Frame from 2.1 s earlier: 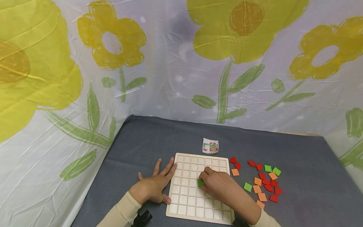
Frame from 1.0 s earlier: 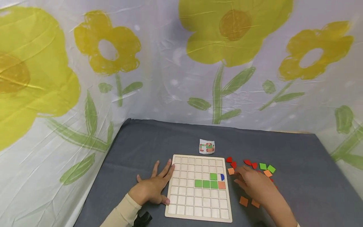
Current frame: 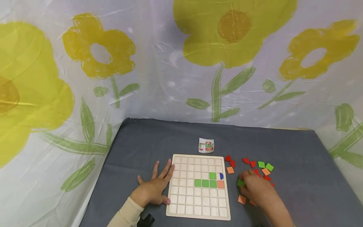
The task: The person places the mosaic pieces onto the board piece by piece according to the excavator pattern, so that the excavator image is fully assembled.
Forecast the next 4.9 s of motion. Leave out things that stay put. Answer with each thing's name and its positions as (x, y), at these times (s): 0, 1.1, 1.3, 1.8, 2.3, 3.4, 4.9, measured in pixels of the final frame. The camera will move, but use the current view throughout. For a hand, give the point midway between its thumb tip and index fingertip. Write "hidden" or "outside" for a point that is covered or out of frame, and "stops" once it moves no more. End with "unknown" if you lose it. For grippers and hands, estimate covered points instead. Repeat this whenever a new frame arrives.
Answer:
green square tile: (241, 183) (203, 173) (200, 171) (198, 173) stops
right hand: (235, 184) (199, 172) (196, 171) (194, 173) (193, 173) (211, 162) (224, 161)

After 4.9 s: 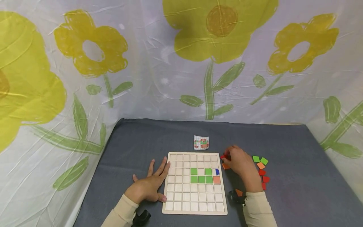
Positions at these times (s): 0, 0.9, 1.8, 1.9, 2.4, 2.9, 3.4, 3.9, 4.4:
red quarter-circle tile: (223, 157) (229, 159) (202, 170) stops
right hand: (219, 158) (224, 161) (198, 170) (197, 170) (196, 172) (196, 172) (196, 173) (197, 173) (209, 164)

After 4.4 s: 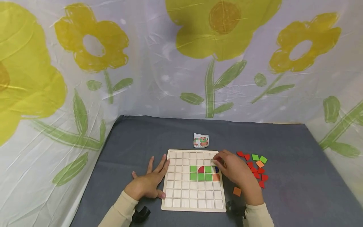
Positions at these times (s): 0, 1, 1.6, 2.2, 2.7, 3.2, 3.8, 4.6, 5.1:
red quarter-circle tile: (233, 163) (233, 163) (232, 164) (231, 164) (215, 167) (196, 182) (194, 185) stops
right hand: (209, 162) (232, 162) (224, 164) (226, 165) (211, 169) (192, 182) (189, 185) (191, 181) (217, 166)

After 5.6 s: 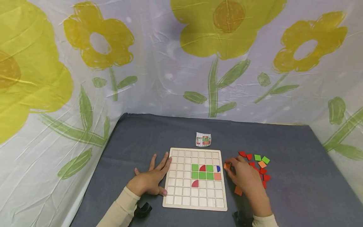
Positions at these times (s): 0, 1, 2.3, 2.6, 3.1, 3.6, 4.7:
orange square tile: (227, 166) (228, 170) (203, 182) stops
right hand: (221, 166) (222, 168) (198, 184) (197, 184) (197, 184) (198, 184) (229, 173)

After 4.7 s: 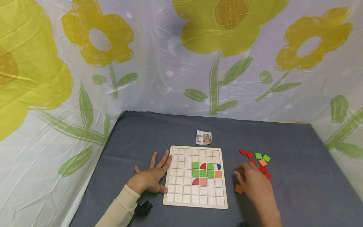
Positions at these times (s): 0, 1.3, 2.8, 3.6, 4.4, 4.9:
orange square tile: hidden (241, 176) (212, 181) stops
right hand: (230, 171) (234, 176) (206, 184) (205, 184) (207, 183) (239, 175)

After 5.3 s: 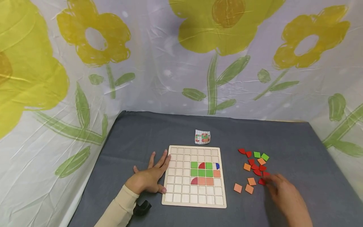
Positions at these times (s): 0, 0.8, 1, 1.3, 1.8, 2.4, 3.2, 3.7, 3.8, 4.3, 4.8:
red quarter-circle tile: (261, 182) (260, 180) (259, 182) (256, 180) (229, 177) (218, 182) stops
right hand: (259, 181) (255, 182) (254, 184) (251, 180) (224, 178) (213, 182) (213, 182) (212, 182) (213, 181) (237, 173) (253, 175)

